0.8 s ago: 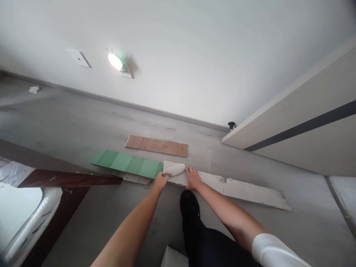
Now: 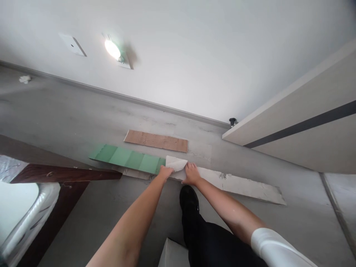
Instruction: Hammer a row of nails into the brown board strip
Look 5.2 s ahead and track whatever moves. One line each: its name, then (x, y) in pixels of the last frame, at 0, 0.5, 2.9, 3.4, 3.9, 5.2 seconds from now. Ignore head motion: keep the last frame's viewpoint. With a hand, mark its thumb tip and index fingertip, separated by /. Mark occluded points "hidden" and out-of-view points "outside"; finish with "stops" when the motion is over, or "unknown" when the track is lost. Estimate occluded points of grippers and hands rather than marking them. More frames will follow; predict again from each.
bundle of green-faced board strips in torn white cardboard: (181, 170) (180, 170) hidden (183, 161) (181, 164) (179, 171)
left hand: (173, 172)/(168, 168) (174, 172)/(168, 167) (141, 176)/(140, 176) (143, 177)/(143, 176) (167, 168)/(170, 158) (169, 177)/(162, 163)

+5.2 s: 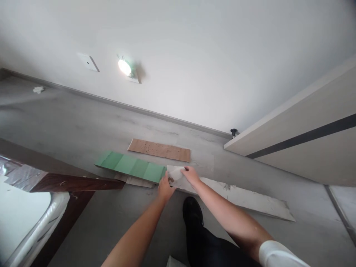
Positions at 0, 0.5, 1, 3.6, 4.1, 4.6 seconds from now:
left hand: (174, 187)/(166, 172) (170, 177)/(173, 178) (180, 185)/(181, 179) (178, 181)/(176, 182) (176, 184)/(175, 184) (178, 184)/(179, 184)
right hand: (179, 170)/(181, 170) (177, 167)/(176, 164) unknown

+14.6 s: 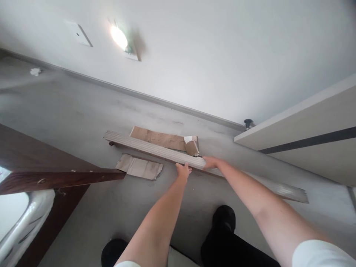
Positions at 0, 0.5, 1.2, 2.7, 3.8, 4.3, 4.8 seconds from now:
bundle of green-faced board strips in torn white cardboard: (196, 162) (194, 161) (197, 160) (207, 156) stops
left hand: (189, 162)/(183, 162) (175, 160)/(172, 161) (175, 160)/(174, 159) (179, 165)/(180, 164) (182, 165)/(183, 164) (176, 162)/(176, 164) (173, 162)/(173, 165)
right hand: (201, 167)/(200, 162) (198, 171)/(198, 153) (198, 167)/(198, 155) (183, 167)/(184, 166) (190, 167)/(192, 165) unknown

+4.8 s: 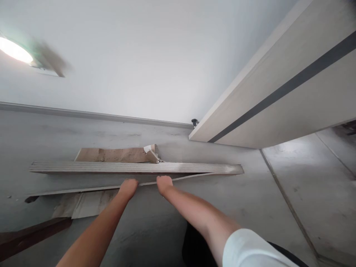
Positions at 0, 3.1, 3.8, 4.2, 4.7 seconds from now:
long brown board strip: (152, 183) outside hidden hidden hidden

